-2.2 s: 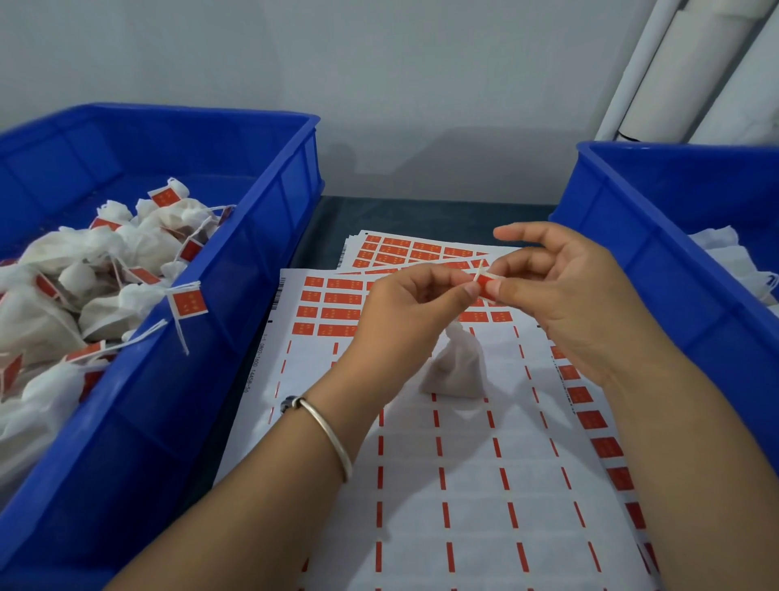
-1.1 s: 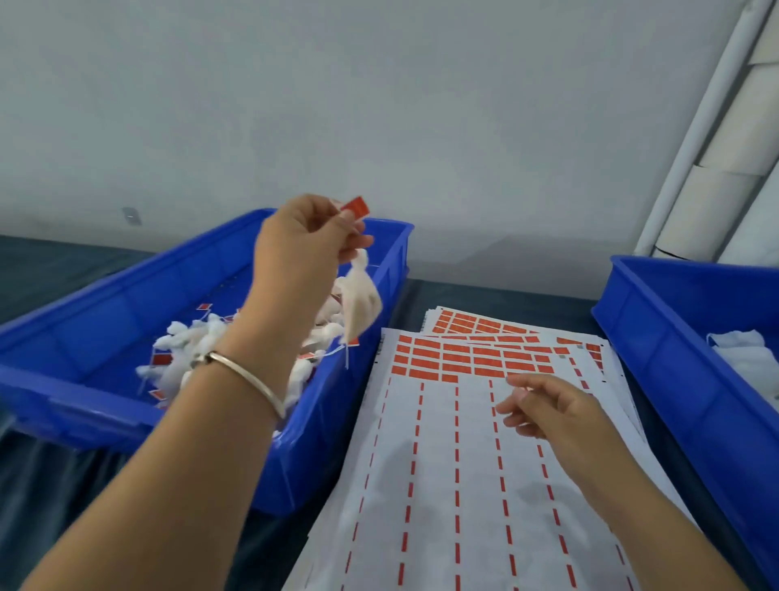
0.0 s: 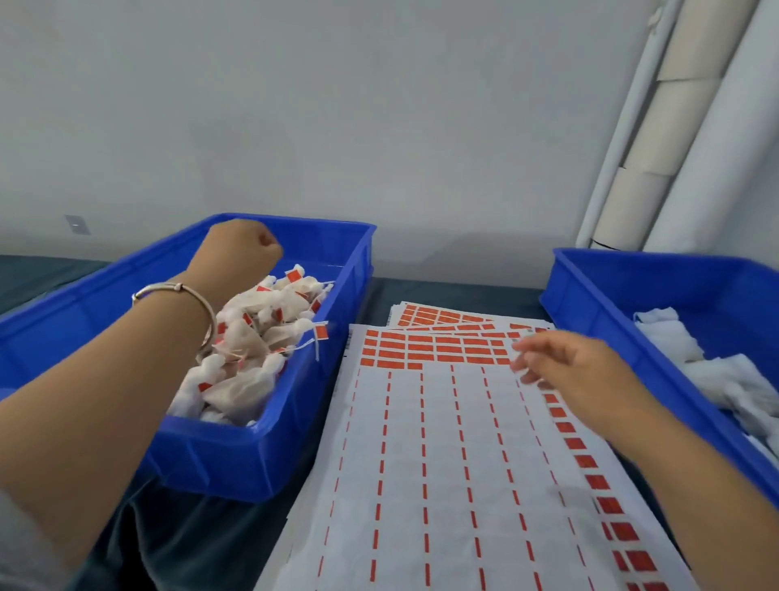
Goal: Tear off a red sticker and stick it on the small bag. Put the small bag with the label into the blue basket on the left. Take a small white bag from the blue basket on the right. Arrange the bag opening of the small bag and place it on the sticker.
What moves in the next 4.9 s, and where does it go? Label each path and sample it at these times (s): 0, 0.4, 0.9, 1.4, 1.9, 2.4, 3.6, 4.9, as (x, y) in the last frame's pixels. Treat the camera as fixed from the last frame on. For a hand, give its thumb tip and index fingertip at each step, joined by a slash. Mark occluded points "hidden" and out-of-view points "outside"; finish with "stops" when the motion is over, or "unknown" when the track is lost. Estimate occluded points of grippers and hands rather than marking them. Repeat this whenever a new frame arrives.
small white drawstring bag: hidden (731, 383) (736, 381) (754, 395) (578, 334) (467, 391) (467, 420) (483, 396)
left hand: (274, 244)/(267, 264) (487, 434)/(484, 409) (513, 456)/(500, 410) (515, 456)/(500, 410) (540, 421)/(513, 365) (480, 365)/(471, 360) (470, 379)/(484, 384) (411, 341)/(417, 342)
right hand: (529, 346)/(516, 347) (751, 351)/(706, 348) (721, 442)/(728, 449) (777, 352)/(753, 331) (588, 282)/(584, 263) (472, 354)/(475, 340) (497, 353)/(496, 346) (464, 390)/(460, 393)

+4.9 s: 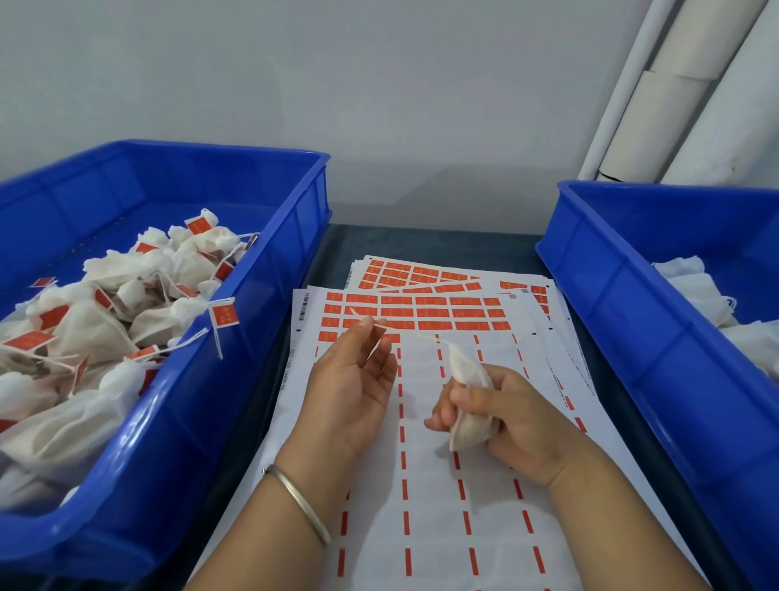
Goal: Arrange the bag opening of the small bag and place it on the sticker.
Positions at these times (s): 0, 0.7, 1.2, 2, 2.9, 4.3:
small white drawstring bag: (470, 402) (511, 372) (449, 420) (457, 396) (455, 384) (455, 394)
left hand: (369, 318)/(379, 319) (452, 364)/(455, 372) (447, 358)/(457, 366) (424, 347)/(443, 362) (429, 358)/(435, 343) (455, 349)/(456, 352)
right hand: (442, 396)/(437, 399) (487, 348)/(479, 338) (425, 419)/(411, 418) (430, 387)/(441, 363) (444, 356)/(438, 364) (451, 357)/(429, 356)

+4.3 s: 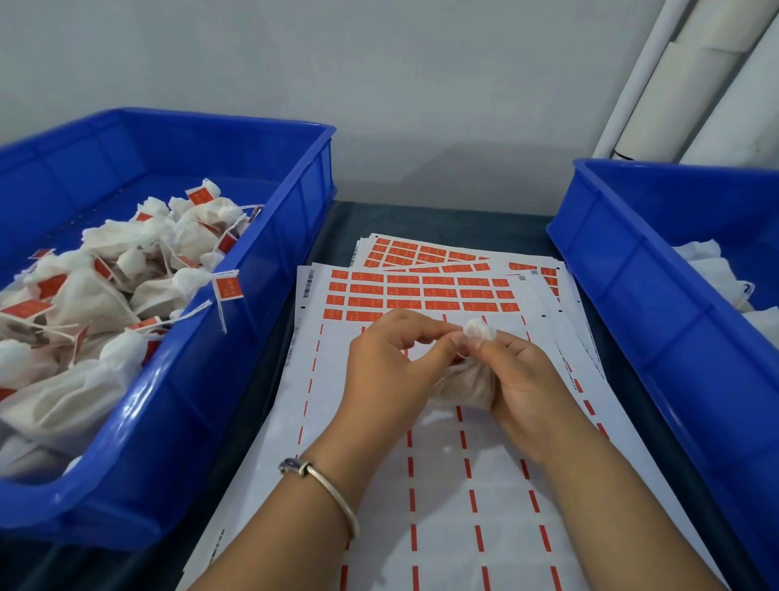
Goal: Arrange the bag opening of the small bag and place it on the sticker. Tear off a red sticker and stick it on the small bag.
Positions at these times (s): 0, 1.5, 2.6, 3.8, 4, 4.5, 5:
small white drawstring bag: (465, 373) (475, 397) (470, 416) (459, 361) stops
white sheet of red stickers: (435, 422) (435, 422) (435, 422) (435, 422) (429, 394) stops
left hand: (466, 327)/(468, 330) (402, 300)/(405, 310) (432, 294)/(437, 306) (418, 331)/(398, 301) (416, 328)/(400, 303) (411, 317)/(402, 308) (398, 305)/(394, 303)
right hand: (461, 335)/(437, 335) (447, 363)/(439, 363) (460, 343)/(436, 332) (438, 292)/(425, 301) stops

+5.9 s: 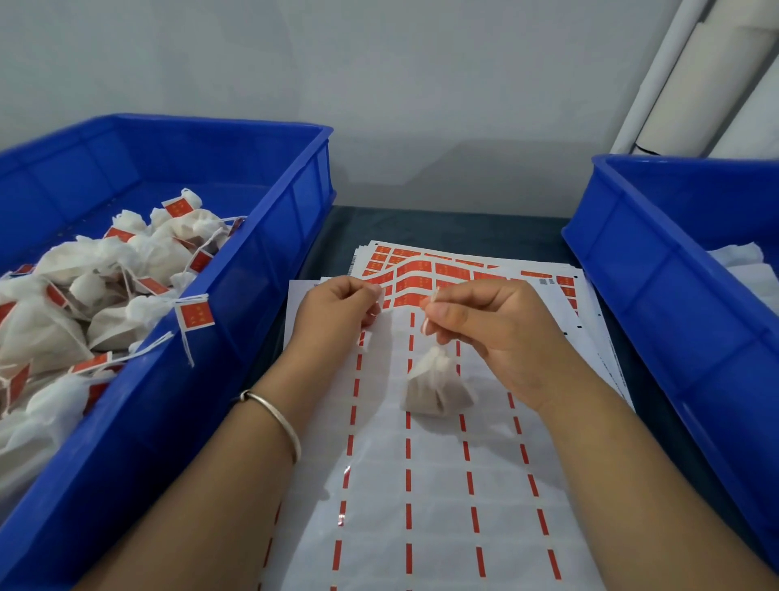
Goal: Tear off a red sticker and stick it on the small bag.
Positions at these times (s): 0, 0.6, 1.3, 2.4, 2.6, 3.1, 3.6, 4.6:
small white drawstring bag: (436, 384) (432, 382) (434, 376) (436, 372) (432, 376) (431, 376) (429, 371) (418, 366)
red sticker: hidden (409, 288) (444, 305) (466, 313) (461, 315) (452, 313) (457, 314) (437, 300)
left hand: (374, 280)/(382, 294) (389, 275)/(403, 279) (422, 295)/(435, 291) (456, 314)/(468, 318) (466, 320)/(467, 323) (461, 319)/(461, 320) (447, 298)/(461, 316) (443, 304)/(444, 293)
right hand: (428, 301)/(417, 310) (429, 289)/(431, 289) (449, 277)/(454, 279) (458, 269)/(462, 270) (454, 270)/(456, 272) (450, 273)/(450, 274) (453, 273)/(455, 271) (437, 303)/(451, 233)

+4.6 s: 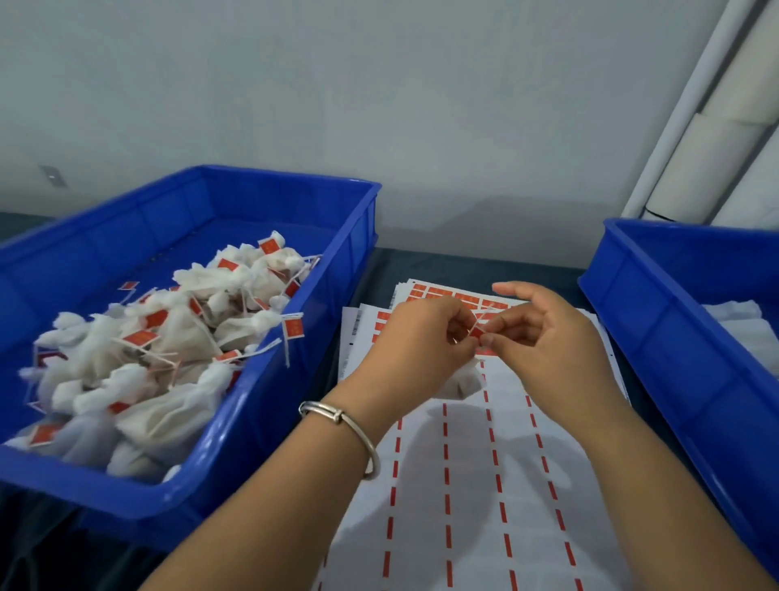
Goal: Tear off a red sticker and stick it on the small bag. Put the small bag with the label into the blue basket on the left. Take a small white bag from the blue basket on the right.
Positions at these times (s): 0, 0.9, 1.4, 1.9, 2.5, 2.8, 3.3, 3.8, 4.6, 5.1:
small white drawstring bag: (461, 380) (136, 267) (177, 274) (207, 279) stops
small white drawstring bag: hidden hidden hidden hidden hidden hidden outside (475, 374) (480, 415) (474, 449)
left hand: (481, 334)/(481, 325) (111, 173)/(139, 182) (190, 260)/(196, 275) (485, 395)/(485, 373) (531, 471)/(515, 417) (530, 472)/(514, 418) (529, 470)/(514, 414) (459, 351)/(450, 301) (498, 368)/(501, 375) (491, 389)/(509, 407)
right hand: (477, 332)/(491, 280) (388, 396)/(387, 375) (427, 425)/(425, 411) (589, 382)/(577, 369) outside outside outside (489, 341)/(483, 359) (506, 357)/(497, 353) (516, 354)/(500, 363)

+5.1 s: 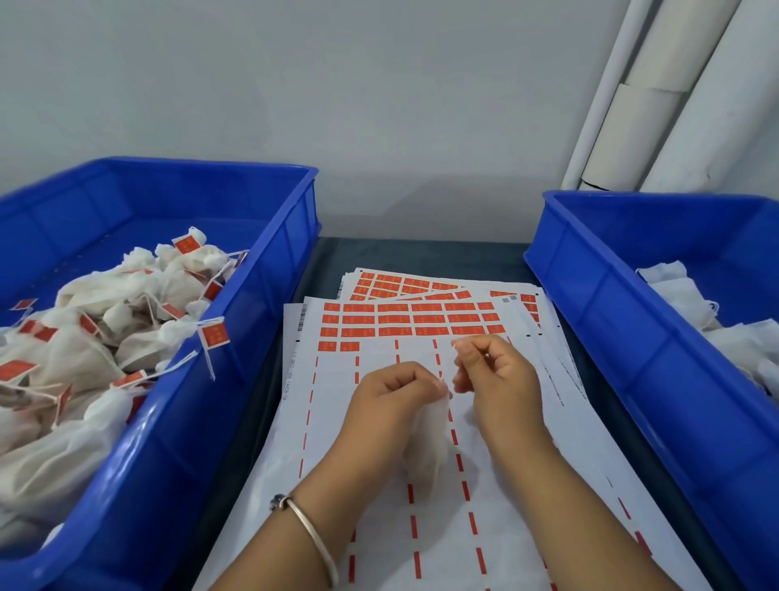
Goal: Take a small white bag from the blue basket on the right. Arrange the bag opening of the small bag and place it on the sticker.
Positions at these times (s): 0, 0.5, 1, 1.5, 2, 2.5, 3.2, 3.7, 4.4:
small white drawstring bag: (426, 441) (419, 398) (425, 408) (466, 375) (447, 373) (430, 404) (441, 381) (439, 383) (435, 401)
left hand: (439, 376)/(457, 394) (402, 335)/(411, 322) (373, 322)/(387, 325) (381, 338)/(385, 345) (437, 367)/(445, 364) (425, 358)/(432, 361) (415, 357)/(428, 368) (419, 363)/(429, 360) (417, 355)/(413, 355)
right hand: (463, 336)/(448, 347) (426, 362)/(403, 352) (404, 383)/(398, 404) (452, 350)/(450, 339) (430, 357)/(419, 363) (403, 400)/(391, 389) (418, 374)/(424, 358) (423, 358)/(426, 362) (421, 372)/(401, 365)

